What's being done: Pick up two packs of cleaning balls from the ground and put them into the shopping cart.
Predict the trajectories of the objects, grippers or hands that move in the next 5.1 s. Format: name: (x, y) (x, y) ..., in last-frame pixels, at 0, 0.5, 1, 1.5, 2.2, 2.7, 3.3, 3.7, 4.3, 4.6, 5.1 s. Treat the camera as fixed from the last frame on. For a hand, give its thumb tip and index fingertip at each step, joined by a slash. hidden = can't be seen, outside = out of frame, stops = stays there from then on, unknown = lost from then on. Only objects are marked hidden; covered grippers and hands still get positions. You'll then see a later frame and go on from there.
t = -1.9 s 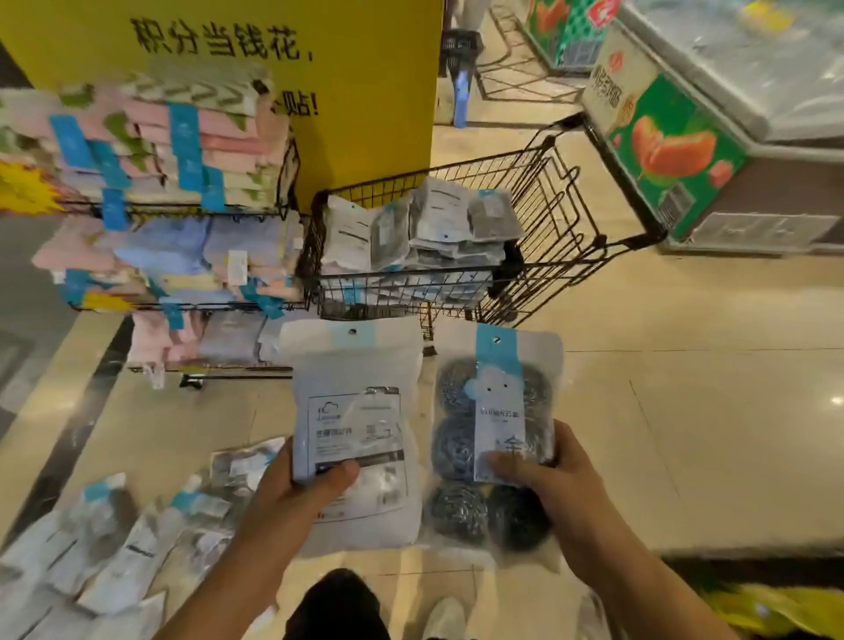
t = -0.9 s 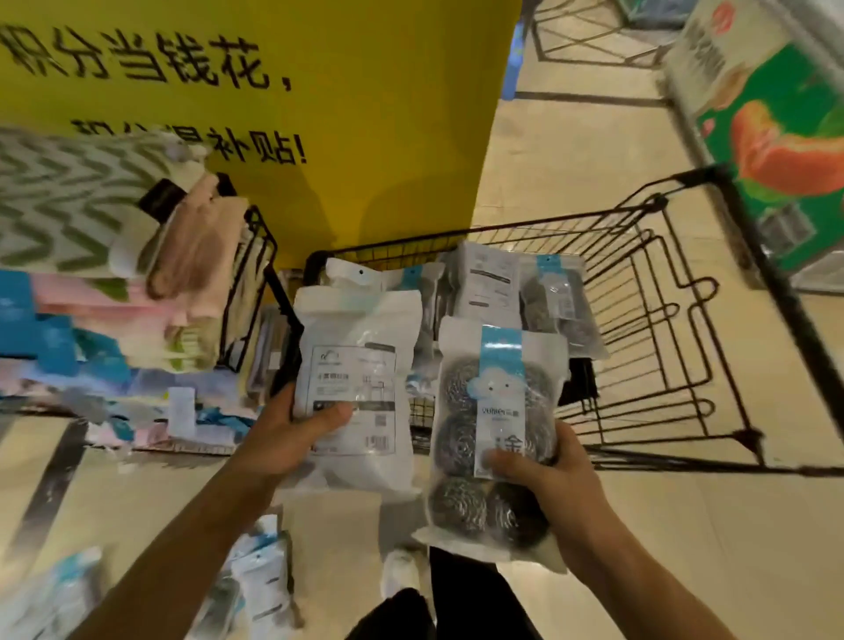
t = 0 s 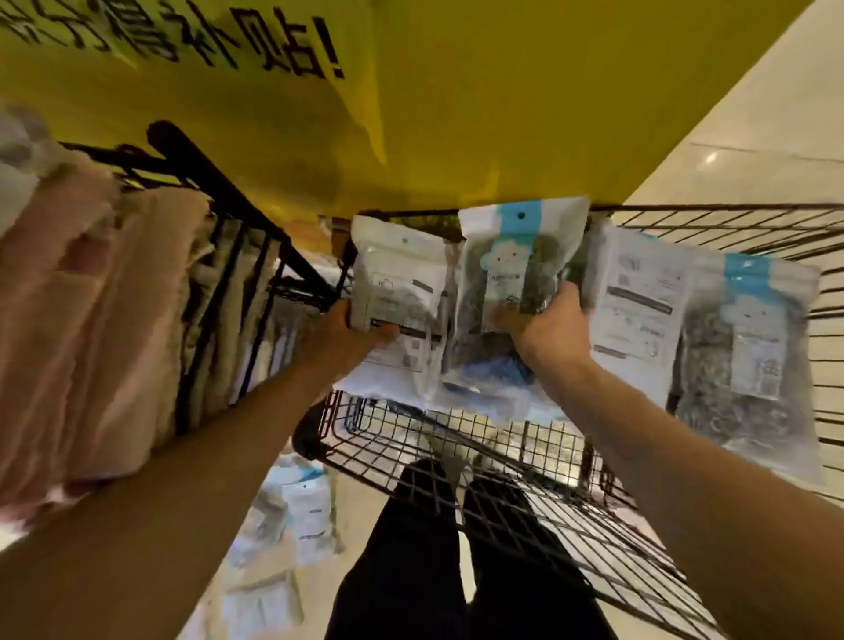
clear blue-label pack of cleaning balls: (512, 290) (498, 308) (494, 283) stops
white pack of cleaning balls: (179, 618) (179, 618) (179, 618) (179, 618) (179, 618) (179, 618) (179, 618) (179, 618) (183, 616) outside outside
white pack of cleaning balls: (188, 528) (188, 528) (188, 528) (188, 528) (188, 528) (188, 528) (188, 528) (188, 528) (186, 540) (149, 572) outside
left hand: (398, 327)/(378, 307) (396, 328)/(356, 287) (337, 433)/(337, 421) outside outside outside outside outside (188, 631)/(174, 630) outside outside
right hand: (494, 308)/(538, 284) (480, 335)/(525, 298) (454, 427)/(450, 431) (438, 619)/outside outside outside outside (148, 612)/(148, 586) (183, 560)/(179, 533) (150, 594)/(143, 569) outside

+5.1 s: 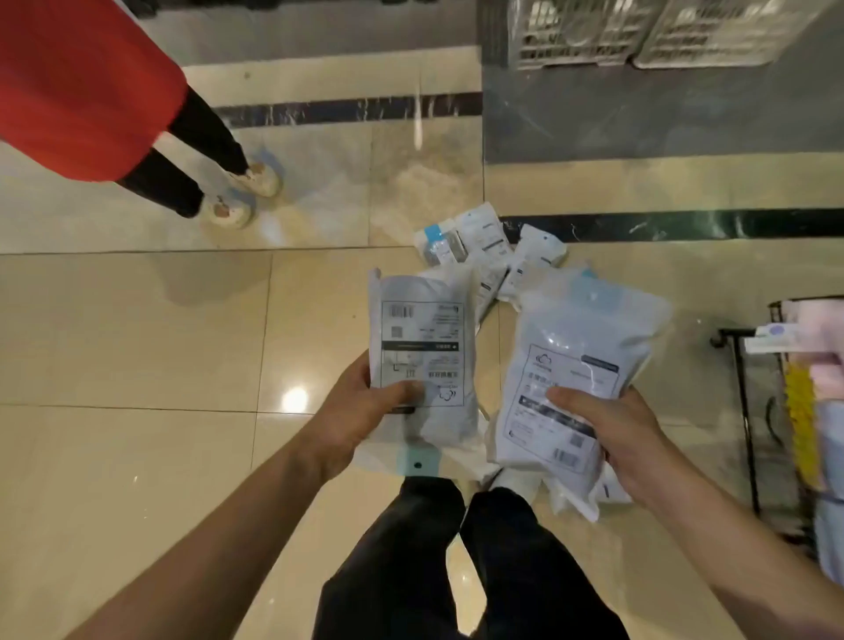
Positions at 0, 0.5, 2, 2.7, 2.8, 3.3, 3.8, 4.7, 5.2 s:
white pack of cleaning balls: (422, 367) (455, 427) outside outside outside outside outside outside hidden
white pack of cleaning balls: (570, 385) (694, 502) hidden outside outside outside outside outside hidden
left hand: (424, 399)/(419, 364) (459, 495)/(456, 416) unknown
right hand: (546, 401)/(556, 378) (650, 514)/(664, 469) unknown

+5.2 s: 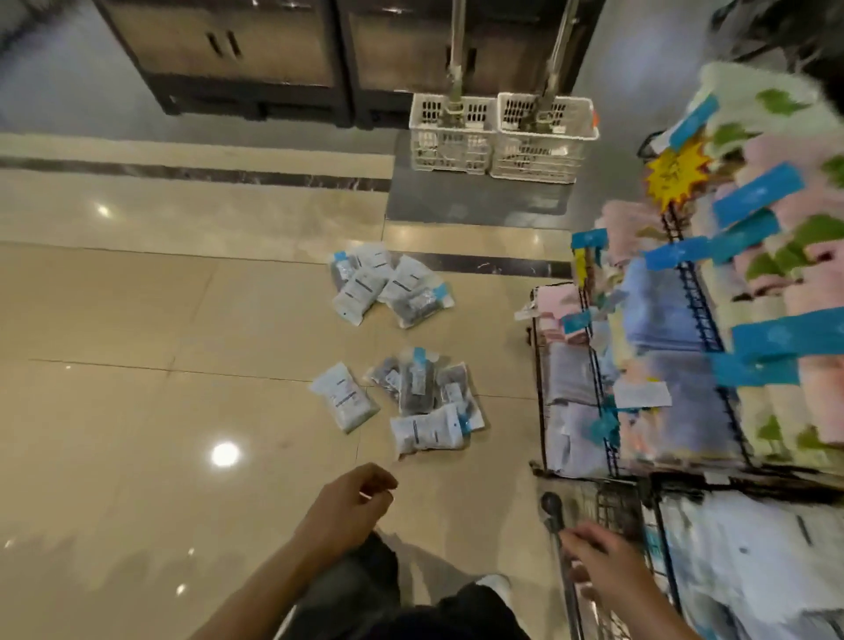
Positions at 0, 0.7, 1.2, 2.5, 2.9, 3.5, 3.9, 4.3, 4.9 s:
white pack of cleaning balls: (344, 396) (344, 396) (344, 396) (339, 394) (329, 367) (282, 251) (276, 219) (319, 292) (486, 563)
clear blue-label pack of cleaning balls: (417, 381) (417, 381) (417, 381) (415, 376) (393, 361) (348, 254) (335, 258) (332, 379) outside
left hand: (389, 492)/(399, 486) (246, 407)/(254, 405) (285, 337)/(291, 333) (340, 395)/(334, 396) (332, 366)/(332, 363) (263, 232)/(278, 242) (256, 185)/(283, 199) (310, 260)/(327, 271) (507, 555)/(522, 566)
right hand: (559, 541)/(559, 547) (362, 377)/(361, 378) (381, 347)/(378, 349) (399, 370)/(430, 379) (378, 357)/(411, 357) (328, 246)/(356, 261) (308, 250)/(354, 269) (320, 360)/(359, 404) outside

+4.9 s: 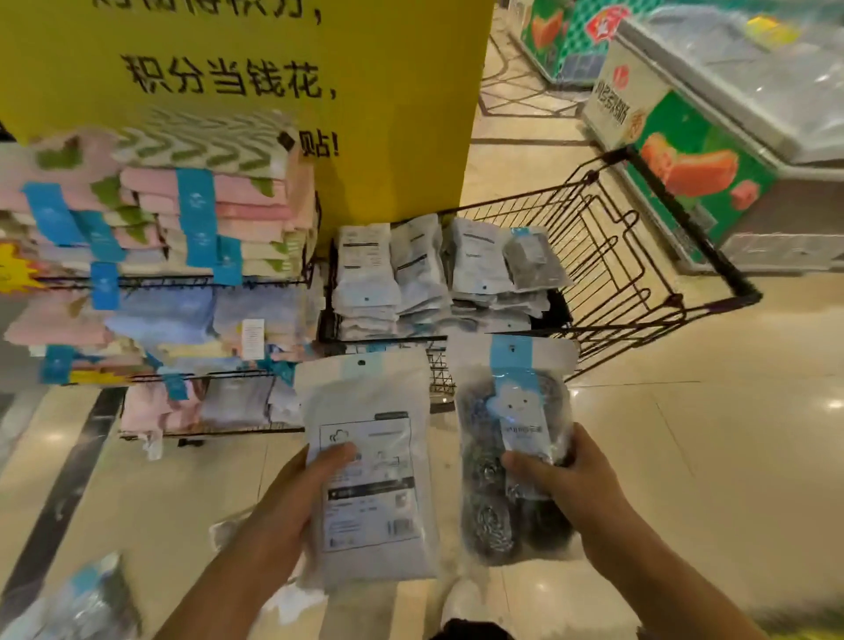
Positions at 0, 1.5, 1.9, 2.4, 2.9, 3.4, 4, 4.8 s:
white pack of cleaning balls: (369, 468) (484, 237) (484, 244) stops
clear blue-label pack of cleaning balls: (514, 449) (544, 241) (535, 250) (539, 244) stops
left hand: (353, 448)/(364, 436) (487, 212)/(478, 218) (486, 216)/(470, 221) (444, 250)/(438, 251) (315, 500)/(309, 500) outside outside outside
right hand: (501, 463)/(528, 434) (538, 235)/(554, 232) (528, 240)/(549, 236) (508, 223)/(510, 228) (405, 391)/(410, 395) (351, 496)/(357, 498) outside outside

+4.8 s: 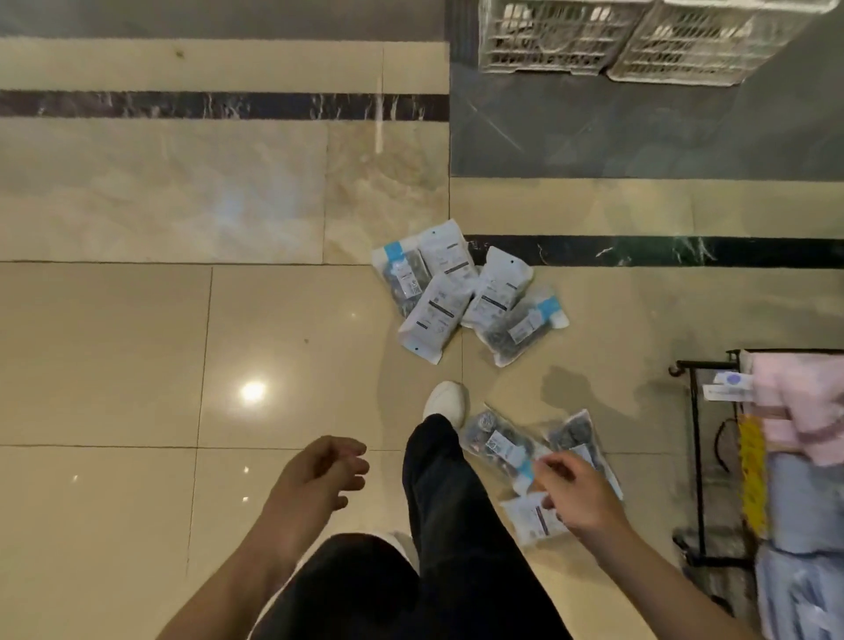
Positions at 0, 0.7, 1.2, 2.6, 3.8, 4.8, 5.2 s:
clear blue-label pack of cleaning balls: (404, 274) (404, 274) (402, 275) (474, 133) hidden outside outside
white pack of cleaning balls: (437, 317) (437, 317) (437, 321) (621, 329) outside outside outside
left hand: (353, 466)/(366, 457) (398, 309)/(378, 313) (413, 292)/(404, 296) (424, 144)/(455, 143) unknown
right hand: (533, 470)/(531, 478) (424, 316)/(452, 321) (433, 313)/(442, 317) (644, 298)/(670, 290) outside outside unknown

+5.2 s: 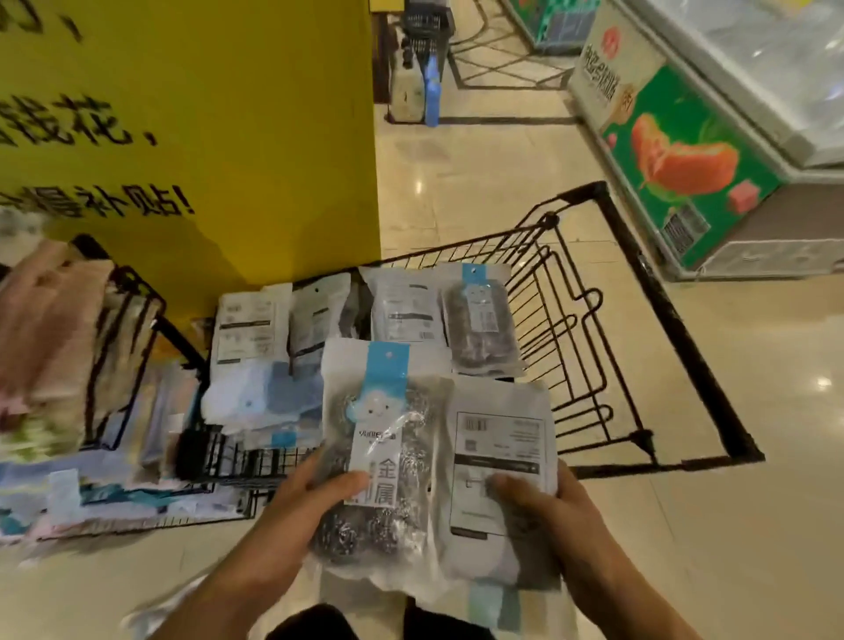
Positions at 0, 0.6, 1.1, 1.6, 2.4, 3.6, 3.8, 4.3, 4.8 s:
clear blue-label pack of cleaning balls: (380, 462) (415, 288) (416, 291) (414, 295) (414, 295) hidden hidden hidden hidden
white pack of cleaning balls: (498, 488) (490, 319) (488, 330) (487, 323) (487, 323) hidden hidden hidden hidden
left hand: (366, 486)/(365, 453) (414, 292)/(411, 286) (413, 293)/(381, 279) (336, 355)/(328, 338) outside outside unknown
right hand: (491, 491)/(502, 463) (486, 288)/(499, 285) (482, 297)/(508, 293) (450, 341)/(450, 347) (394, 520)/(399, 529) outside outside outside outside

